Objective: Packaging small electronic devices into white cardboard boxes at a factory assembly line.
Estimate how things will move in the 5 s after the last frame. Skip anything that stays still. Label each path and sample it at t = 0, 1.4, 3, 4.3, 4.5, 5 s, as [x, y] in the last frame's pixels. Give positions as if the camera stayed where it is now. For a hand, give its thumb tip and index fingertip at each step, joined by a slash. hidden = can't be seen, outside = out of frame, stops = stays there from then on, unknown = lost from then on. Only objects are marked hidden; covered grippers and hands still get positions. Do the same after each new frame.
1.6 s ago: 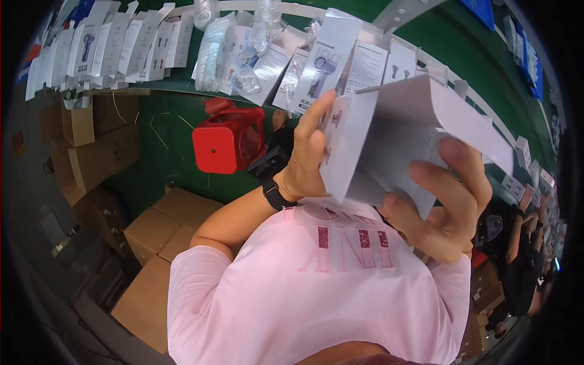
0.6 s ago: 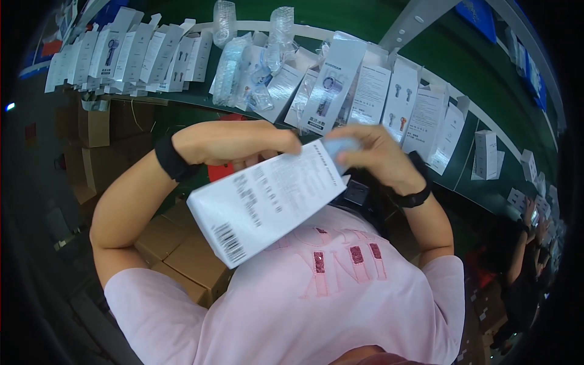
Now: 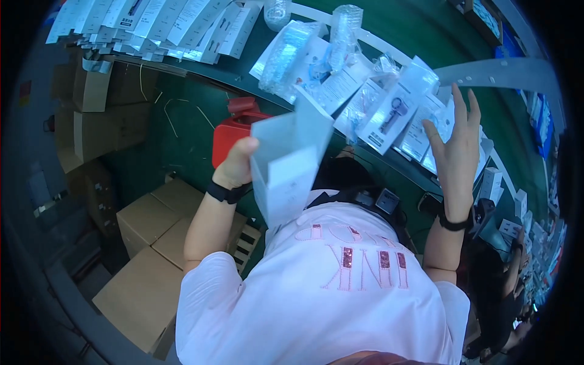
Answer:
white cardboard product box: [287, 164] [212, 46] [358, 199] [360, 189] [360, 199] [367, 205]
bubble-wrapped handheld fan: [277, 13] [347, 45] [483, 198] hidden hidden hidden
small plastic bag with cable and blue strap: hidden hidden hidden [400, 149] [405, 169] [401, 177]
left hand: [251, 140]/[294, 128] [224, 8]/outside [401, 163]/[400, 170] [389, 130]/[402, 153] [389, 144]/[403, 166] [411, 150]/[418, 178]
right hand: [434, 121]/[455, 87] [295, 45]/[323, 4] [530, 235]/[545, 225] [427, 178]/[432, 167] [433, 180]/[435, 168] [403, 203]/[405, 190]

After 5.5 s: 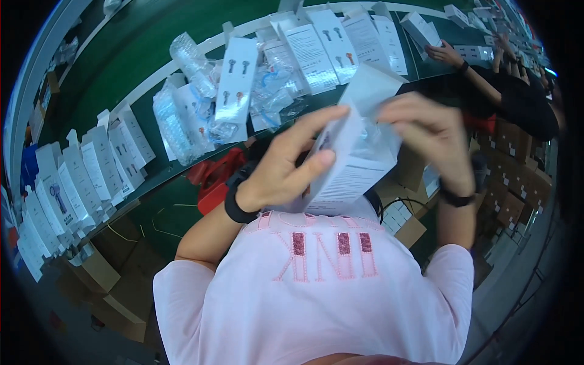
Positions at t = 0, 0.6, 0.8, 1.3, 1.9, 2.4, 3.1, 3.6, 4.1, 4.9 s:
white cardboard product box: [354, 155] [395, 134] [411, 129] [434, 116] [417, 49] hidden hidden hidden hidden hidden
bubble-wrapped handheld fan: [173, 125] [173, 125] [173, 125] [173, 125] [173, 125] [173, 125] [173, 125] [173, 125] [173, 125] [148, 152]
left hand: [334, 164]/[337, 110] [393, 138]/[381, 91] [413, 133]/[392, 80] [432, 120]/[429, 89] unknown
right hand: [387, 132]/[378, 122] [414, 111]/[402, 88] [431, 113]/[419, 95] [448, 116]/[434, 83] [427, 34]/[430, 31] [384, 70]/outside [234, 132]/[222, 86] [406, 60]/[437, 61] [392, 52]/[411, 37] [218, 162]/[194, 150]

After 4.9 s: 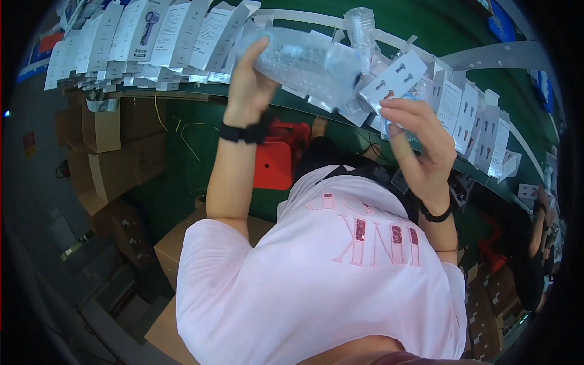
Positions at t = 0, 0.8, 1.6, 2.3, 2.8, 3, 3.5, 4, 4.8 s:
bubble-wrapped handheld fan: [303, 64] [337, 99] [333, 75] outside outside outside outside hidden hidden
bubble-wrapped handheld fan: [362, 36] [362, 36] [362, 36] [362, 36] [362, 36] [362, 36] [362, 36] outside [333, 86]
left hand: [272, 44]/[280, 36] [282, 83]/[319, 70] [347, 100]/[379, 109] [304, 110]/[316, 91] [266, 124]/[277, 117] [269, 119]/[280, 117] [269, 109]/[277, 96] [354, 52]/[309, 6] [322, 119]/[371, 94]
right hand: [391, 128]/[393, 105] [367, 120]/[386, 70] [353, 115]/[347, 90] outside outside outside outside outside [362, 101]/[342, 61]

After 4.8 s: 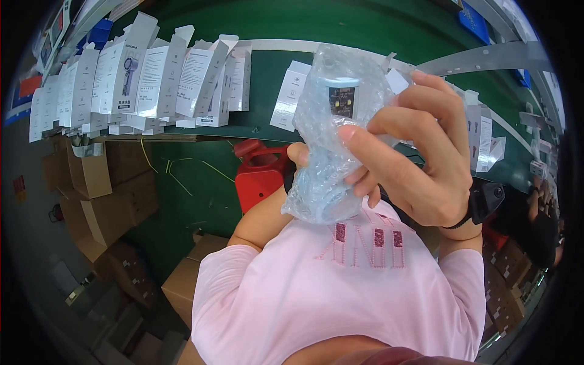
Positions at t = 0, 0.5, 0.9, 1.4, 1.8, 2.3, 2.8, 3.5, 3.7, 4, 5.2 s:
bubble-wrapped handheld fan: [333, 132] [362, 122] [389, 124] [403, 172] [383, 175] [402, 174] [475, 100] [393, 167] [323, 168] [267, 170] hidden
white cardboard product box: [289, 96] [289, 96] [289, 96] [294, 93] [308, 107] [266, 121] [369, 157] [376, 177] [352, 193] [263, 174] [370, 195]
left hand: [327, 167]/[366, 131] [358, 164]/[361, 129] [365, 177]/[370, 146] [300, 103]/[272, 77] [296, 117]/[272, 80] [259, 149]/[270, 122] [365, 190]/[345, 140] [374, 211]/[369, 150] [356, 216]/[351, 165] [279, 199]/[262, 165] [384, 199]/[371, 147]
right hand: [369, 158]/[354, 133] [390, 151]/[380, 124] [446, 120]/[457, 61] [420, 111]/[407, 107] [391, 146]/[380, 140] [425, 139]/[418, 129] [542, 126]/[522, 86] [406, 166]/[396, 141] [385, 199]/[367, 192] [354, 105]/[364, 94] [408, 157]/[383, 144]

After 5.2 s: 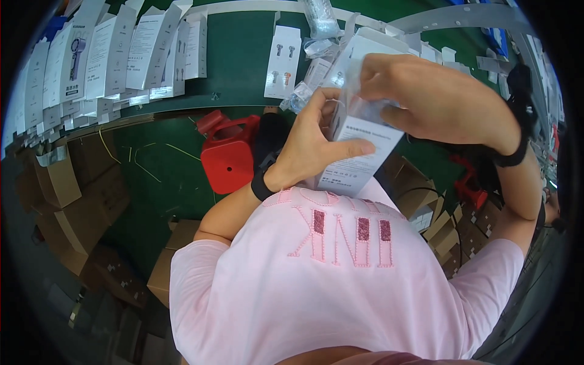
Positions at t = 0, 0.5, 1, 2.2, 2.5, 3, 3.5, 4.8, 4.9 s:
white cardboard product box: [358, 146] [389, 138] [452, 165] [483, 185] [476, 116] stops
white cardboard product box: hidden hidden hidden hidden hidden [485, 53] [485, 53] [444, 106] [442, 104]
left hand: [371, 152]/[348, 95] [380, 151]/[349, 71] [417, 166]/[421, 133] [467, 178]/[468, 161] [460, 177]/[457, 148] [298, 112]/[267, 96] [347, 140]/[343, 130] [488, 143]/[464, 123] [489, 146]/[463, 125]
right hand: [396, 101]/[366, 87] [478, 108]/[464, 76] [450, 163]/[438, 128] [469, 183]/[476, 161] [478, 118]/[473, 115] [521, 111]/[523, 110] [545, 104]/[546, 97] [459, 89]/[453, 98] [455, 89]/[449, 97]

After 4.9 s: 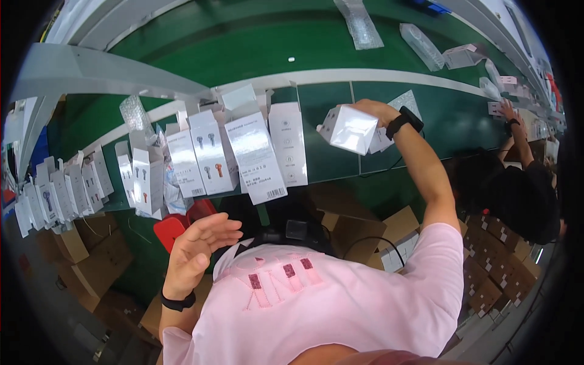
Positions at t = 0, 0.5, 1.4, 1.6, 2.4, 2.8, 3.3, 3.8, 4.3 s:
white cardboard product box: [349, 129] [351, 157] [323, 147] stops
small plastic bag with cable and blue strap: hidden hidden [346, 92] [339, 54] [459, 199] hidden hidden hidden [372, 137]
bubble-wrapped handheld fan: [360, 24] [360, 24] [360, 24] [360, 24] [361, 133] [318, 184] [290, 200] [283, 167] [290, 121]
left hand: [204, 257]/[223, 212] [212, 265]/[231, 210] [269, 268]/[285, 196] [246, 258]/[264, 194] [285, 181]/[288, 103] [288, 259]/[290, 210] [273, 275]/[274, 215] [241, 222]/[229, 188] [238, 201]/[204, 151]
right hand: [338, 108]/[340, 122] [346, 127]/[356, 144] [346, 86]/[349, 71] [342, 52]/[343, 47] [401, 156]/[376, 134] [353, 282]/[341, 298] [316, 290]/[280, 297] [324, 239]/[308, 233] [313, 125]/[317, 113]

